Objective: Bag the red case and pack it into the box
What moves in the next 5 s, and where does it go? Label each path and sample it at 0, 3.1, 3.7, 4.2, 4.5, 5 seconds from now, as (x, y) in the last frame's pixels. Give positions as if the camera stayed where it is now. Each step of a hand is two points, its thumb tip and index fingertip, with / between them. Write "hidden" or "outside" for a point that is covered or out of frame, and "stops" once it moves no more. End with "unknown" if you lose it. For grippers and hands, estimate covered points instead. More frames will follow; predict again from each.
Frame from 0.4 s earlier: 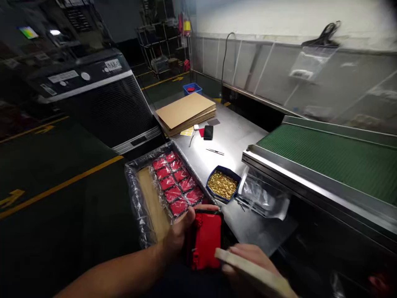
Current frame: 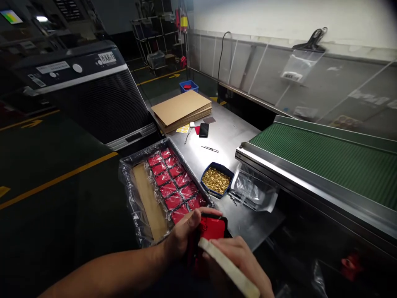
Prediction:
red case with black trim: (210, 236) (193, 251) (192, 248) (190, 246) (188, 240) (182, 248)
beige half-round pad: (228, 267) (252, 229) stops
left hand: (197, 209)/(218, 214) (178, 209)/(210, 219) (178, 208)/(207, 219) (176, 211)/(201, 219) (187, 261)/(190, 219) (187, 294)/(185, 222)
right hand: (214, 254)/(216, 248) (244, 238)/(247, 242) (244, 243)/(246, 248) (244, 242)/(245, 248) (204, 237)/(203, 225) (198, 229)/(193, 233)

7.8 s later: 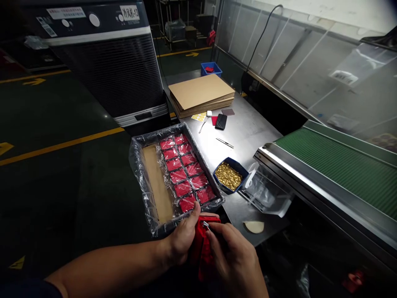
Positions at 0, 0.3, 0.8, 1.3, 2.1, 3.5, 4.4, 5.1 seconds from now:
red case with black trim: (205, 247) (206, 249) (206, 249) (218, 240) (238, 248) (256, 264) (200, 243) (191, 275)
small metal clippers: (207, 227) (210, 229) (214, 231) (240, 246) (248, 220) (281, 240) hidden (243, 207)
left hand: (196, 202)/(216, 217) (197, 202)/(219, 220) (202, 203)/(223, 223) (202, 200)/(223, 221) (254, 278)/(245, 231) (265, 264)/(250, 245) (199, 237)/(204, 220) (182, 232)/(190, 241)
right hand: (212, 234)/(205, 229) (217, 238)/(209, 230) (223, 237)/(213, 228) (251, 249)/(243, 237) (259, 219)/(247, 224) (296, 246)/(274, 246) (242, 201)/(245, 201) (252, 187)/(255, 191)

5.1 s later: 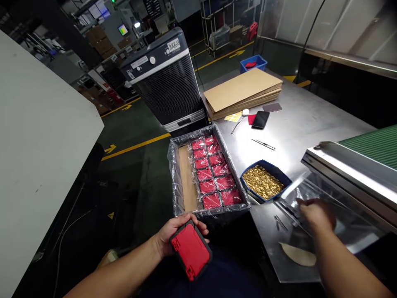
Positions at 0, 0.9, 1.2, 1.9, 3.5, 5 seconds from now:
red case with black trim: (191, 250) (190, 234) (207, 240) outside outside (189, 197)
small clear plastic bag: (308, 197) (314, 214) (282, 248) outside outside (190, 196)
left hand: (191, 215)/(196, 223) (192, 212)/(197, 216) (218, 211)/(228, 233) outside outside (192, 201)/(191, 191)
right hand: (300, 201)/(304, 207) (333, 204)/(321, 208) (284, 250)/(290, 250) outside outside unknown

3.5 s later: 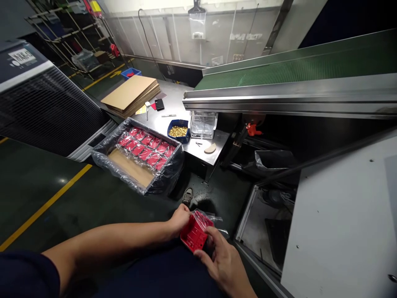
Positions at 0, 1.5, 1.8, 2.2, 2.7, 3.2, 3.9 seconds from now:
red case with black trim: (195, 232) (143, 173) (152, 177) (147, 177) stops
small clear plastic bag: (203, 221) (143, 172) (152, 176) (147, 176) stops
small brass insert: hidden hidden hidden hidden hidden (183, 136) (169, 127)
left hand: (194, 208)/(193, 213) (148, 175)/(143, 171) (155, 180)/(151, 176) (144, 169)/(143, 169) (128, 165)/(130, 167) (132, 161)/(135, 163) (156, 134)/(159, 136)

